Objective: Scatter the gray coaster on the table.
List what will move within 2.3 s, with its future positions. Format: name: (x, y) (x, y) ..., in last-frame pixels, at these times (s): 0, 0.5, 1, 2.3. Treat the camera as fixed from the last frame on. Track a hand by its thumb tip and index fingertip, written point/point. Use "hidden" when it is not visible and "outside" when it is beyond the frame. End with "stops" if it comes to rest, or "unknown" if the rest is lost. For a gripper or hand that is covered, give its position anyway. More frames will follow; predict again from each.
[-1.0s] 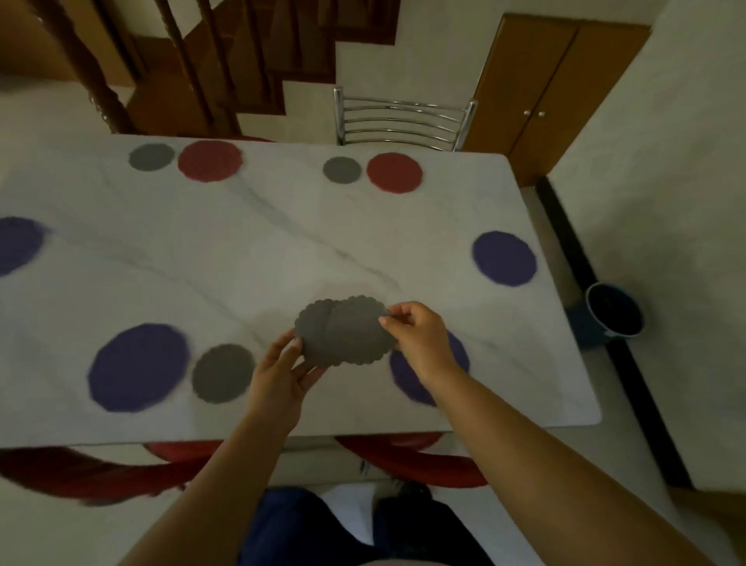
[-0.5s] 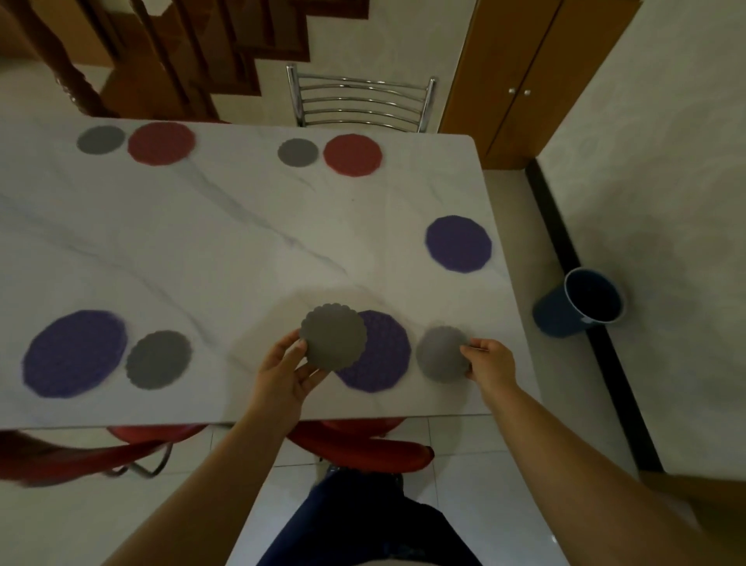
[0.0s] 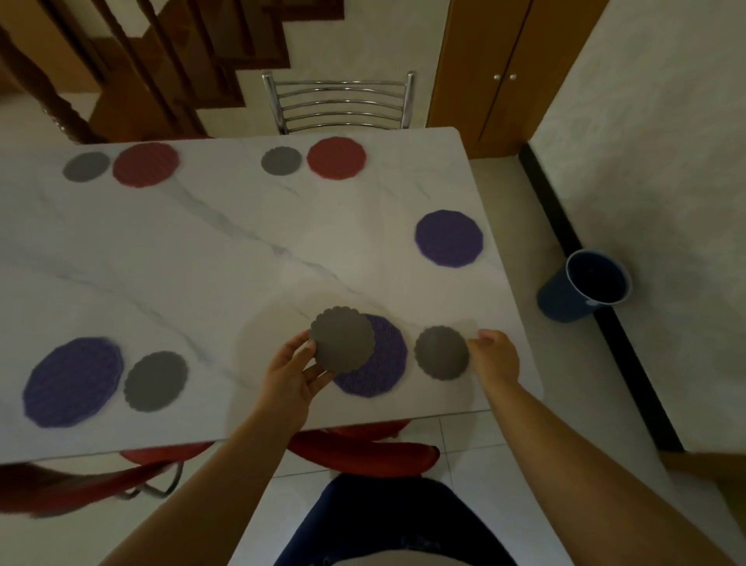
gray scalloped coaster: (342, 340) (439, 307) (476, 244) (446, 189)
left hand: (312, 343)/(317, 334) (418, 320)/(415, 310) (454, 300)/(448, 290) (473, 254)/(463, 249)
right hand: (472, 342)/(480, 329) (460, 293)/(453, 287) (483, 228)/(485, 223) (443, 169)/(439, 170)

